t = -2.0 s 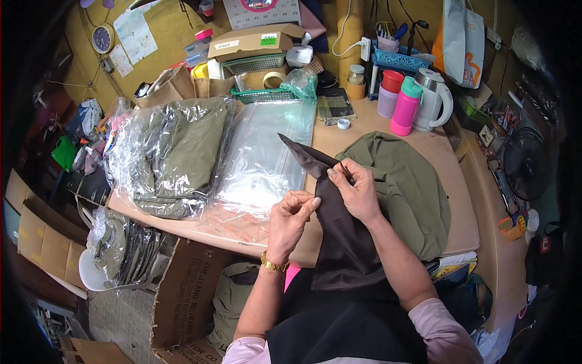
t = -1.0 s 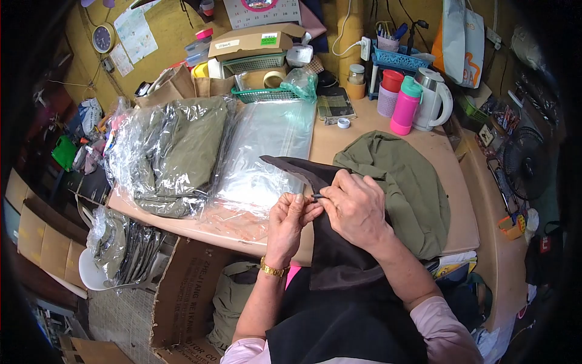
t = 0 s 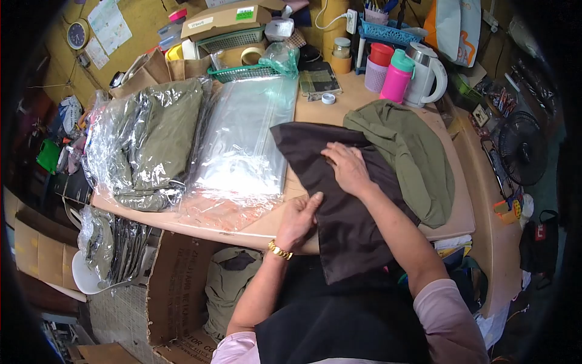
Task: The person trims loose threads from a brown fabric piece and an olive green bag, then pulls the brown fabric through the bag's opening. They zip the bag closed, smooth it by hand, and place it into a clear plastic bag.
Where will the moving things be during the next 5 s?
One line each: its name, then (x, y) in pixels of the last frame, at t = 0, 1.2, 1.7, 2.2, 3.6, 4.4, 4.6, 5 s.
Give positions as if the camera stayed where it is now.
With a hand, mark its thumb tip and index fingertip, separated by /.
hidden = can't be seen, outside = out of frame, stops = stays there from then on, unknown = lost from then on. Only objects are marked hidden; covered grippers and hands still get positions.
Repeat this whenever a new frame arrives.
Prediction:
olive green bag with brown lining: (375, 182) (366, 176) (357, 173) (353, 175) (359, 177) (376, 172) (373, 170) (362, 168)
black thread snips: hidden hidden (302, 192) (299, 195) (319, 168) (342, 151) (339, 149) (310, 192)
left hand: (320, 197)/(320, 206) (295, 194)/(298, 199) (288, 193)/(290, 201) (287, 193)/(288, 200) (277, 196)/(279, 201) (299, 194)/(299, 200) (295, 192)/(296, 196) (289, 193)/(294, 200)
right hand: (331, 158)/(326, 149) (328, 154)/(325, 144) (307, 194)/(304, 182) (306, 196)/(302, 185) (313, 170)/(322, 156) (334, 149)/(345, 143) (334, 150)/(336, 141) (315, 194)/(307, 182)

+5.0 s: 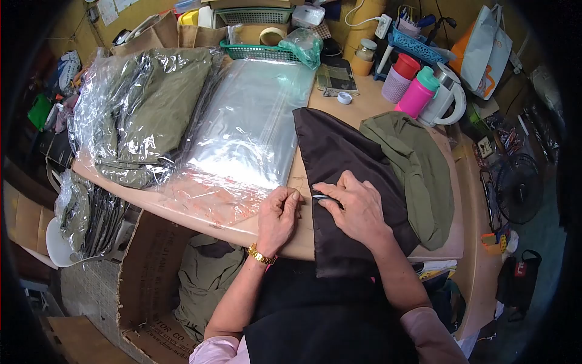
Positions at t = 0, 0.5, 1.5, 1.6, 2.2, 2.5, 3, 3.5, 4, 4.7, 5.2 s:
black thread snips: (321, 197) (308, 189) hidden hidden hidden hidden hidden hidden (344, 147) (345, 149) (346, 153)
left hand: (296, 193)/(298, 201) (296, 196)/(297, 201) (292, 195)/(297, 199) (291, 195)/(296, 199) (225, 197)/(241, 203) (317, 173)/(307, 163) (300, 184)/(300, 192) (241, 192)/(263, 199) (298, 193)/(299, 203) (290, 204)/(287, 202) (224, 197)/(214, 175)
right hand: (326, 200)/(320, 185) (315, 191)/(312, 184) (311, 187)/(304, 178) (313, 182)/(306, 172) (339, 153)/(342, 143) (340, 152)/(342, 143) (344, 149)/(344, 140) (342, 150)/(342, 140) (343, 149)/(343, 138) (344, 148)/(346, 138) (337, 153)/(349, 140)

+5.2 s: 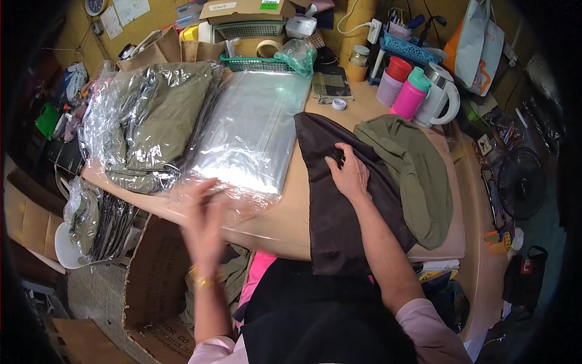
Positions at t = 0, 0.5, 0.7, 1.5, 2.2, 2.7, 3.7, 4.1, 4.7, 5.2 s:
black thread snips: (338, 157) (342, 156) (343, 157) (347, 146) (338, 164) (337, 155) hidden hidden (334, 184) (335, 179)
left hand: (220, 197)/(212, 178) (292, 165)/(292, 172) (269, 155)/(272, 165) (303, 185)/(298, 184) (284, 186)/(290, 201) (321, 238)/(324, 210) (291, 203)/(287, 212) (281, 196)/(285, 197) (315, 196)/(307, 189) (295, 195)/(302, 201)
right hand: (329, 157)/(340, 144) (335, 153)/(345, 143) (335, 154)/(345, 144) (342, 144)/(349, 138) (331, 170)/(337, 151) (332, 153)/(338, 145) (335, 166)/(334, 167) (326, 176)/(332, 173) (325, 183)/(335, 179) (326, 184)/(333, 175)

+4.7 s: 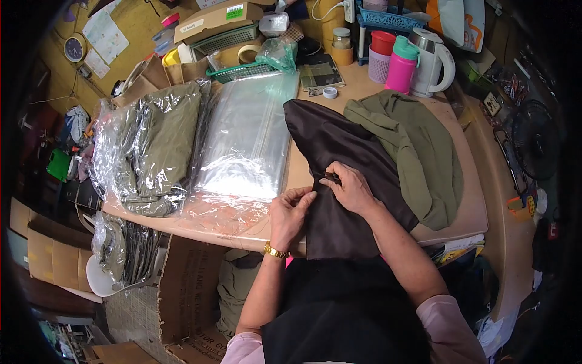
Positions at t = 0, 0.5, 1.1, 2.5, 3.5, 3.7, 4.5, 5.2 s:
olive green bag with brown lining: (376, 168) (374, 168) (368, 169) (378, 173) (323, 151) (328, 176) (336, 174) (344, 192)
black thread snips: (332, 177) (330, 173) (305, 198) (350, 183) (389, 105) (394, 92) (402, 113) (407, 129)
left hand: (314, 193)/(308, 187) (294, 196)/(303, 200) (292, 196)/(300, 198) (258, 199)/(266, 208) (220, 252)/(216, 214) (351, 289)/(341, 287) (347, 253)/(354, 243) (367, 262)/(370, 257)
right hand: (323, 178)/(332, 172) (321, 179)/(328, 169) (312, 197)/(313, 196) (346, 184)/(353, 169) (350, 5)/(345, 9) (381, 92)/(382, 90) (391, 122)/(395, 122) (393, 141)/(394, 137)

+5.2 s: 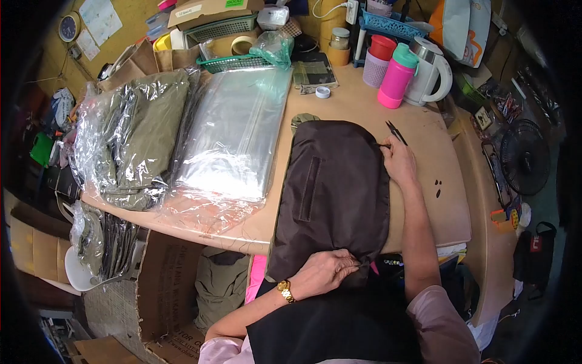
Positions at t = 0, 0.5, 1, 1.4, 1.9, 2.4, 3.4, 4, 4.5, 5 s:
olive green bag with brown lining: (332, 196) (324, 201) (331, 207) (337, 154) (309, 193) (308, 203) (312, 205) (318, 209) (309, 253) (302, 262)
left hand: (354, 268)/(357, 262) (314, 265)/(314, 262) (337, 257)/(337, 254) (281, 219)/(250, 174) (287, 267)/(280, 243) (306, 219)/(295, 208) (112, 250)/(106, 228) (316, 208)/(308, 198) (266, 202)/(282, 191) (275, 183)/(290, 165)
right hand: (385, 147)/(386, 143) (377, 132)/(379, 130) (384, 215)/(378, 205) (324, 33)/(318, 19) (398, 223)/(402, 195) (397, 228)/(402, 218) (399, 222)/(399, 212) (408, 220)/(403, 201) (314, 258)/(299, 238) (337, 265)/(328, 261)

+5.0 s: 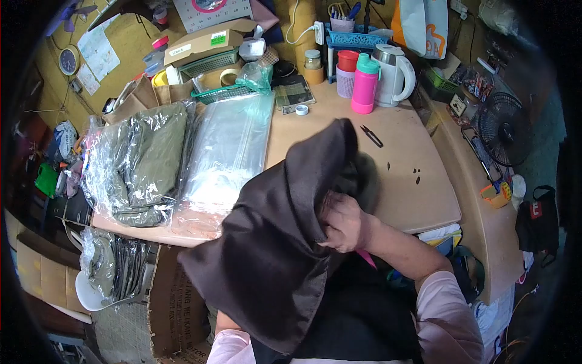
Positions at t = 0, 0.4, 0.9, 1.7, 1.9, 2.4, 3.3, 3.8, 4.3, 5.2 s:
olive green bag with brown lining: (282, 232) (276, 175) (274, 179) (383, 218) (370, 244) (345, 261) (385, 211) (346, 240) (363, 239) (274, 188)
left hand: (256, 174)/(266, 161) (341, 225)/(342, 219) (320, 225)/(312, 237) (305, 219)/(314, 157) (296, 200)/(341, 160) (315, 168)/(340, 187) (318, 122)/(310, 120) (303, 150)/(301, 167) (313, 161)/(311, 179) (167, 164)/(183, 134)
right hand: (310, 233)/(301, 228) (299, 191)/(288, 172) (304, 175)/(306, 156) (312, 227)/(287, 208) (279, 267)/(258, 249) (305, 271)/(282, 249) (331, 212)/(311, 179) (324, 242)/(305, 211) (327, 246)/(306, 212) (347, 184)/(352, 172)

